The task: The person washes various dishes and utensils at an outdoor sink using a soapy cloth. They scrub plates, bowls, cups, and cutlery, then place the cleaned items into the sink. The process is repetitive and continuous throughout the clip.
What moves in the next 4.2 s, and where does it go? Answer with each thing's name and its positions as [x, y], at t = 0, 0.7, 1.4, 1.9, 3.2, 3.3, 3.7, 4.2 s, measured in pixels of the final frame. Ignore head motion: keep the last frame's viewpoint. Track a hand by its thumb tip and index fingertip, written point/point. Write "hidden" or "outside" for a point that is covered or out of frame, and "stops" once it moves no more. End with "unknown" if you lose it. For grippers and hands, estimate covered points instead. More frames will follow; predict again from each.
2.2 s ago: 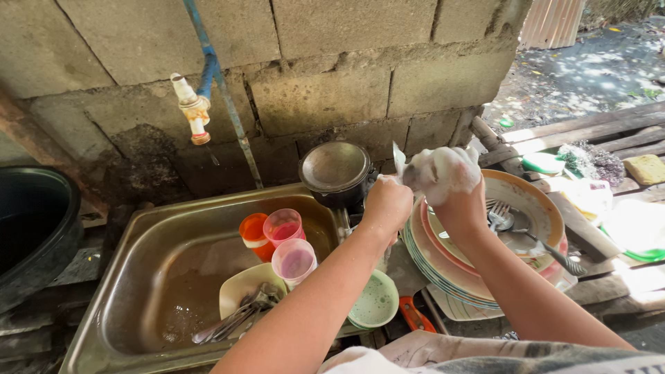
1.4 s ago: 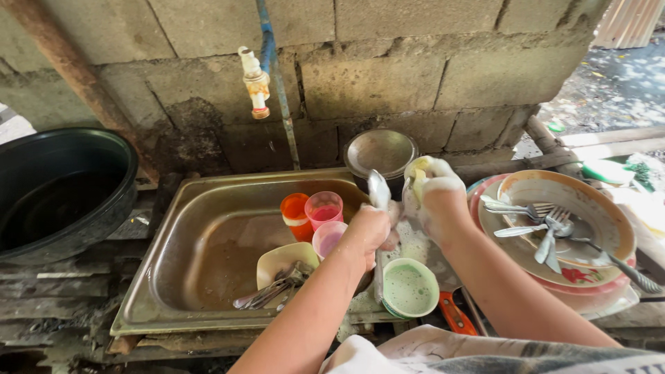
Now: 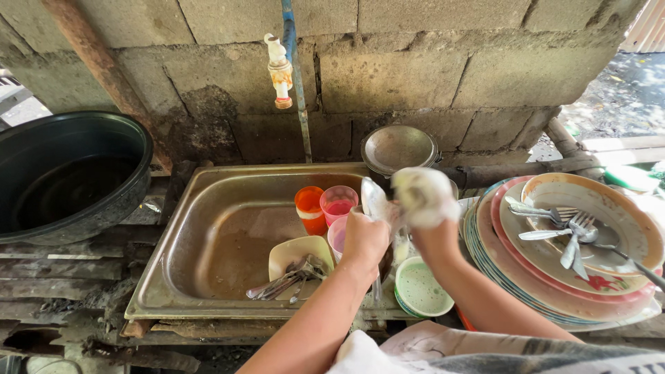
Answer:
soapy yellow sponge: [418, 191] [431, 193] [382, 243] [396, 218] [398, 201] [400, 205] [416, 188] [377, 215]
bunch of metal spoons: [374, 206] [398, 230] [352, 187] [362, 207] [363, 206] [365, 206] [387, 226] [388, 199]
left hand: [383, 229]/[388, 229] [390, 257]/[395, 231] [366, 195]/[370, 191] [377, 226]/[383, 214] [366, 224]/[367, 225] [376, 216]/[370, 221] [389, 253]/[381, 223] [368, 252]/[372, 258]
right hand: [408, 201]/[408, 191] [439, 164]/[426, 173] [372, 232]/[363, 231] [380, 230]/[383, 216] [385, 196]/[381, 197] [385, 202]/[383, 206] [416, 173]/[406, 174] [384, 217]/[370, 217]

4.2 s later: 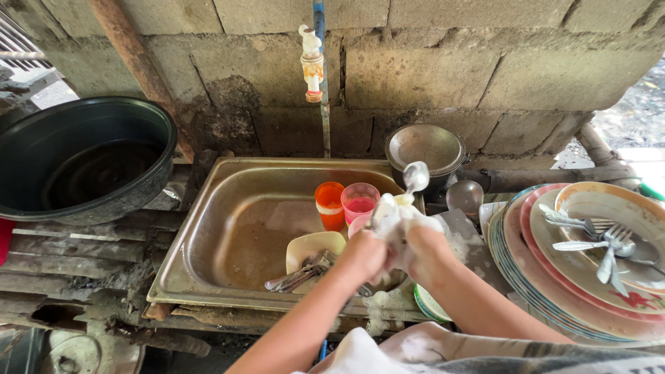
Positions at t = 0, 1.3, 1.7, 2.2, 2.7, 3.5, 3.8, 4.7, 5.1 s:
soapy yellow sponge: [395, 213] [387, 219] [395, 204] [399, 197] [440, 182] [389, 243] [398, 209] [416, 204] [430, 201]
bunch of metal spoons: [405, 197] [337, 229] [370, 222] [383, 208] [411, 226] [335, 187] [367, 204] [390, 221] [406, 210]
left hand: [383, 250]/[386, 257] [345, 228]/[347, 230] [383, 219]/[389, 217] [392, 212]/[394, 219] [394, 263]/[397, 255] [357, 190]/[362, 192] [376, 219]/[389, 209] [389, 234]/[396, 225] [408, 215]/[409, 219]
right hand: [402, 215]/[388, 215] [390, 213]/[385, 210] [390, 205]/[386, 195] [409, 181]/[401, 182] [450, 158]/[447, 162] [384, 241]/[384, 235] [403, 229]/[384, 209] [402, 217]/[402, 200] [432, 195]/[426, 189]

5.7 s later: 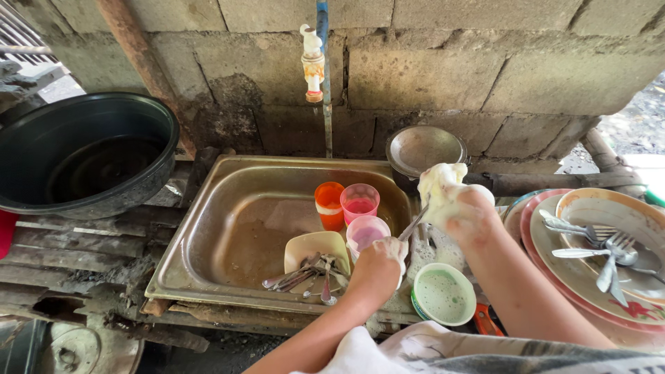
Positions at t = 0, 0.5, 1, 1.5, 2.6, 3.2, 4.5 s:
soapy yellow sponge: [439, 187] [396, 219] [401, 246] [447, 275] [605, 201] [655, 230] [488, 206]
bunch of metal spoons: [414, 223] [408, 196] [308, 206] [325, 270] hidden hidden [301, 274]
bunch of metal forks and a spoon: [578, 230] [578, 230] [578, 230] [578, 230] [560, 208] [589, 221] [446, 169]
left hand: [397, 261]/[398, 258] [386, 230]/[383, 251] [323, 209]/[325, 215] [324, 257]/[321, 258] [543, 198]/[546, 190] [581, 226]/[581, 227] [459, 186]/[445, 178]
right hand: [447, 176]/[442, 171] [394, 220]/[387, 217] [399, 237]/[390, 245] [451, 281]/[443, 265] [629, 206]/[620, 215] outside [496, 200]/[480, 194]

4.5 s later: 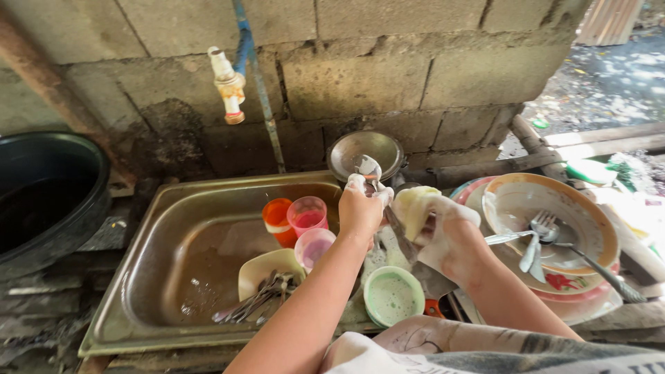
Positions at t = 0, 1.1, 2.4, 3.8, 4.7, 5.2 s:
soapy yellow sponge: [416, 209] [346, 210] [342, 224] [331, 226] [331, 208] [326, 218]
bunch of metal forks and a spoon: [370, 179] [330, 220] [345, 215] [304, 226] [303, 255] [299, 248]
left hand: [390, 191]/[378, 184] [343, 225]/[346, 206] [335, 269]/[332, 273] [318, 232]/[322, 232] [324, 240]/[323, 238] [315, 227]/[316, 218]
right hand: [421, 202]/[408, 198] [362, 221]/[352, 208] [351, 200]/[346, 203] [331, 228]/[328, 223] [347, 206]/[339, 200] [324, 234]/[316, 214]

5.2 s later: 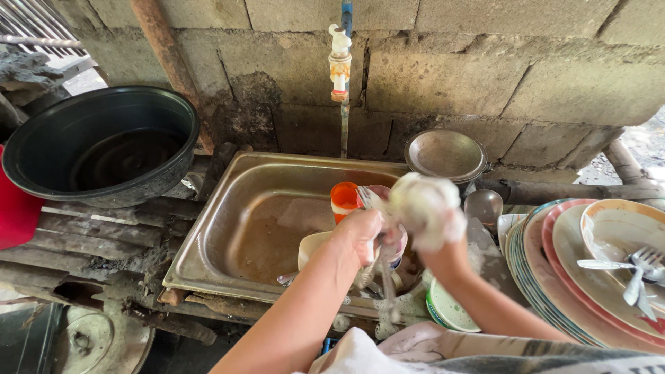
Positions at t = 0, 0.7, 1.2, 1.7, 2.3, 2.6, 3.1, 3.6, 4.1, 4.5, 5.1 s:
soapy yellow sponge: [418, 203] [422, 196] [414, 190] [357, 239] [413, 246] [428, 245] [417, 204] [424, 214] [434, 201] [410, 246] [400, 207]
bunch of metal forks and a spoon: [379, 229] [397, 220] [379, 236] [333, 208] [338, 258] [329, 269] [370, 241] [395, 199] [404, 222] [383, 201] [372, 208]
left hand: [394, 212]/[396, 203] [392, 242]/[390, 236] [368, 265]/[369, 256] [337, 220]/[344, 223] [344, 250]/[346, 257] [343, 251]/[345, 252] [386, 220]/[387, 214] [398, 208]/[400, 209] [394, 255]/[393, 254] [387, 213]/[393, 214] [383, 215]/[392, 211]
right hand: [412, 218]/[410, 198] [439, 176]/[431, 171] [419, 170]/[411, 173] [340, 238]/[339, 243] [416, 230]/[403, 235] [431, 224]/[415, 225] [416, 211]/[421, 204] [437, 211]/[423, 200] [442, 183]/[433, 186] [399, 233]/[392, 226] [400, 221]/[405, 204]

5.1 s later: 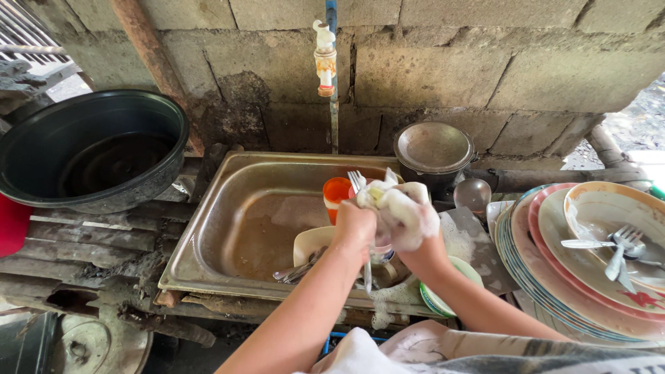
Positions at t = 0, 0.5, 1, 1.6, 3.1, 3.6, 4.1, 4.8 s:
soapy yellow sponge: [387, 199] [388, 205] [403, 209] [404, 219] [418, 207] [384, 249] [425, 206] [443, 208]
bunch of metal forks and a spoon: [361, 203] [349, 215] [327, 247] [327, 236] [398, 233] [354, 182] [394, 219] [332, 231]
left hand: [371, 209]/[381, 205] [359, 216]/[369, 215] [325, 242]/[318, 241] [325, 243]/[320, 243] [389, 248]/[386, 250] [366, 196]/[365, 186] [398, 220]/[403, 224] [331, 229]/[336, 227]
right hand: [387, 213]/[392, 197] [400, 205]/[386, 198] [411, 212]/[405, 194] [420, 215]/[413, 201] [411, 207]/[407, 204] [383, 240]/[373, 239] [427, 218]/[420, 196] [456, 213]/[449, 195]

